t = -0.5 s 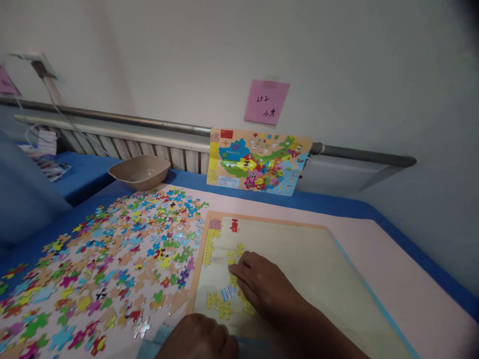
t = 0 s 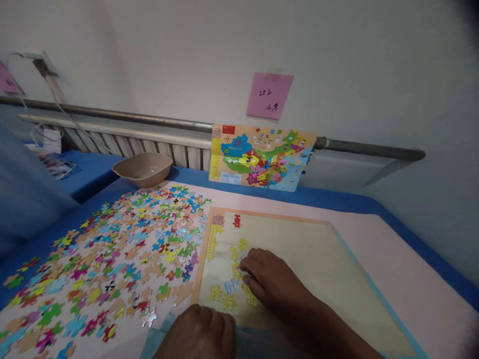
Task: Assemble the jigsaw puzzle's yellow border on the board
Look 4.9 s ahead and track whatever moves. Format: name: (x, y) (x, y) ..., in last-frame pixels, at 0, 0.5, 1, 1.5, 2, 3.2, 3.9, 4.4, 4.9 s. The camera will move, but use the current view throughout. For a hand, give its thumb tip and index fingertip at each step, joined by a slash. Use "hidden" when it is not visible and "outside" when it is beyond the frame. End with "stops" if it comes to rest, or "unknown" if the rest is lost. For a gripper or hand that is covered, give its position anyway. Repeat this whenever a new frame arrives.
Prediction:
yellow puzzle piece: (245, 287) (245, 287) (245, 287) (245, 287) (254, 281) hidden hidden (250, 267) (248, 276)
left hand: (221, 324)/(224, 335) (203, 324)/(213, 316) (215, 331)/(222, 325) (212, 332)/(219, 333) (213, 335)/(219, 334) (217, 327)/(217, 324) (221, 304)/(223, 317) (225, 321)/(224, 333) (227, 322)/(222, 331)
right hand: (245, 277)/(242, 277) (249, 270)/(253, 278) (254, 277)/(250, 283) (258, 280)/(249, 282) (260, 282)/(259, 282) (243, 272)/(243, 273) (241, 280)/(241, 279) (253, 260)/(254, 268) (249, 265)/(254, 277)

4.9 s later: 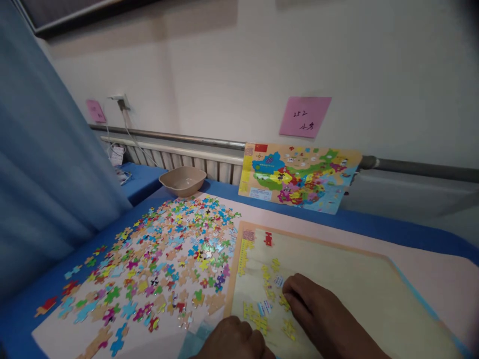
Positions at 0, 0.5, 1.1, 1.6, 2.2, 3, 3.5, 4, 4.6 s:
yellow puzzle piece: (284, 301) (286, 302) (286, 302) (286, 302) (286, 302) (304, 312) hidden hidden (304, 313)
left hand: (258, 351)/(254, 358) outside outside (249, 321)/(252, 335) (249, 330)/(253, 336) (248, 321)/(253, 334) outside outside outside
right hand: (285, 290)/(291, 304) (290, 293)/(295, 306) (291, 291)/(290, 299) (288, 293)/(287, 300) (286, 293)/(288, 302) (304, 295)/(304, 305) (303, 333)/(290, 327) (311, 328)/(292, 321) (321, 298)/(322, 307)

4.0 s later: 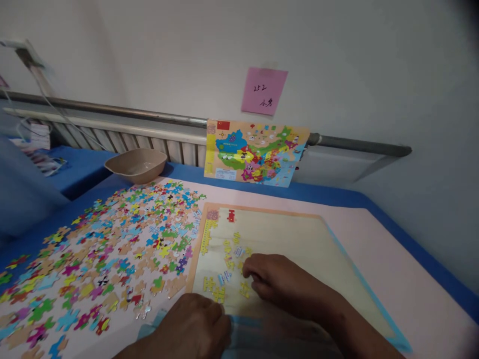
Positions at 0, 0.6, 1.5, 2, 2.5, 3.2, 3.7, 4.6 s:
yellow border puzzle piece with print: (209, 285) (209, 285) (210, 283) (211, 284) (205, 267) (204, 261) stops
left hand: (224, 323)/(220, 338) (230, 335)/(219, 350) (197, 288)/(195, 297) (198, 289)/(198, 294) (191, 270)/(196, 271) (191, 265)/(194, 269) (191, 265)/(192, 271) (194, 264)/(195, 269)
right hand: (263, 285)/(248, 283) (271, 259)/(272, 266) (262, 263)/(263, 272) (251, 269)/(254, 278) (234, 284)/(228, 281) (215, 302)/(206, 275) stops

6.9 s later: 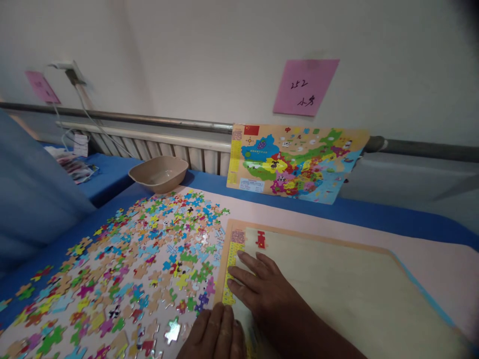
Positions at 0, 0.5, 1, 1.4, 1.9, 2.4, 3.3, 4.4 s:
yellow border puzzle piece with print: hidden hidden hidden (227, 293) (229, 301) (227, 307) (227, 299) (228, 293)
right hand: (239, 292)/(228, 285) (238, 290)/(228, 285) (237, 290)/(228, 286) (238, 290)/(228, 285) (236, 289)/(227, 283) (230, 313)/(234, 306) (233, 297)/(234, 298) (241, 291)/(236, 295)

